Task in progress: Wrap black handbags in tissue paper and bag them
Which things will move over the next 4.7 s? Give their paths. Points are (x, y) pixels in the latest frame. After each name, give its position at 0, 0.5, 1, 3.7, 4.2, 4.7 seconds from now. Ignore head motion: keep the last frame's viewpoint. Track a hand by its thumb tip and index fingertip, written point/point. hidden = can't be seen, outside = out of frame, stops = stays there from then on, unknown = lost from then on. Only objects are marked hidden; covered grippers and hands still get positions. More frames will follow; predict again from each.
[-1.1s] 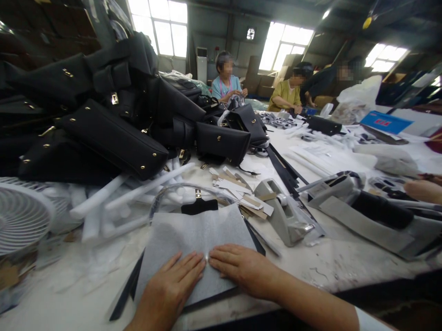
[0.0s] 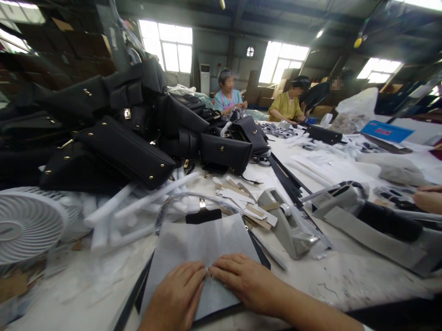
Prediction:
black handbag with gold clasp and wrapped handle: (204, 257) (200, 258) (194, 265) (208, 234) (209, 231) (209, 244)
translucent white tissue sheet: (204, 263) (205, 267) (202, 271) (207, 250) (205, 246) (208, 262)
left hand: (197, 284)/(209, 270) (207, 295)/(214, 280) (203, 295)/(214, 283) unknown
right hand: (226, 288)/(208, 271) (210, 215)/(206, 211) (203, 211)/(201, 207) (218, 242)/(218, 239) (216, 243)/(213, 243) (216, 264)/(211, 246)

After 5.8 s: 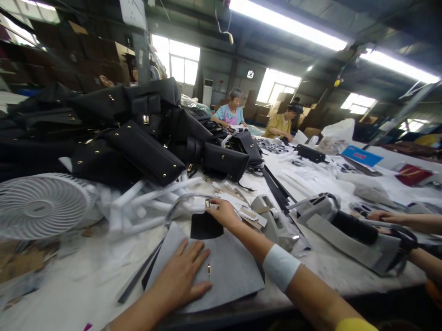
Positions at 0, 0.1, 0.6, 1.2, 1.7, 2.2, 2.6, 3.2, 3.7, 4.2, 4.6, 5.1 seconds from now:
black handbag with gold clasp and wrapped handle: (206, 256) (205, 255) (204, 260) (204, 265) (204, 265) (207, 264) stops
translucent white tissue sheet: (206, 268) (205, 267) (205, 277) stops
left hand: (207, 286)/(210, 251) (207, 286)/(210, 251) (208, 284)/(209, 253) (209, 283)/(204, 264) (204, 280)/(203, 264) (200, 265)/(206, 256) (202, 264)/(210, 255) (210, 258)/(216, 266) (210, 259)/(218, 261) (208, 252)/(209, 256) (207, 259)/(205, 261) (209, 261)/(206, 262)
right hand: (207, 207)/(209, 202) (204, 206)/(207, 203) (213, 253)/(205, 249) (210, 281)/(205, 267) (209, 280)/(208, 253) (209, 280)/(207, 256) (209, 282)/(209, 245) (209, 283)/(211, 248) (208, 282)/(211, 247) (208, 283)/(211, 241) stops

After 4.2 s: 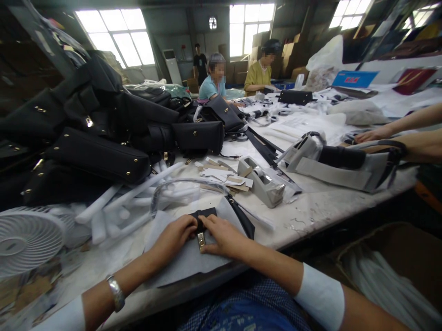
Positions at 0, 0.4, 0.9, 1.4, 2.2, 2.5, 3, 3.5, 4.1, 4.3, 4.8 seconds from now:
small clear protective film scrap: hidden hidden hidden hidden hidden hidden hidden hidden (191, 265) (181, 300) hidden
left hand: (195, 228)/(198, 232) (197, 234)/(197, 236) (199, 236)/(198, 237) (204, 235)/(196, 238) (200, 238)/(198, 241) (202, 234)/(202, 236) (205, 235)/(203, 225) (198, 254)/(196, 257) (189, 267)/(194, 270) (170, 305)/(173, 305) outside

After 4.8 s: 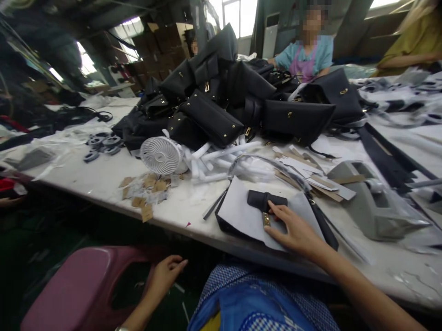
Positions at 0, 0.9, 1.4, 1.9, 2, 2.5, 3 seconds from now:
left hand: (187, 263)/(184, 259) (260, 225)/(263, 222) (265, 226)/(267, 218) (263, 226)/(266, 217) (264, 226)/(266, 216) (263, 225)/(264, 218) (262, 223)/(266, 210)
right hand: (267, 226)/(266, 202) (268, 229)/(267, 201) (272, 224)/(264, 205) (266, 217)/(263, 217) (265, 219)/(263, 219) (263, 219)/(264, 219) (281, 248)/(274, 221)

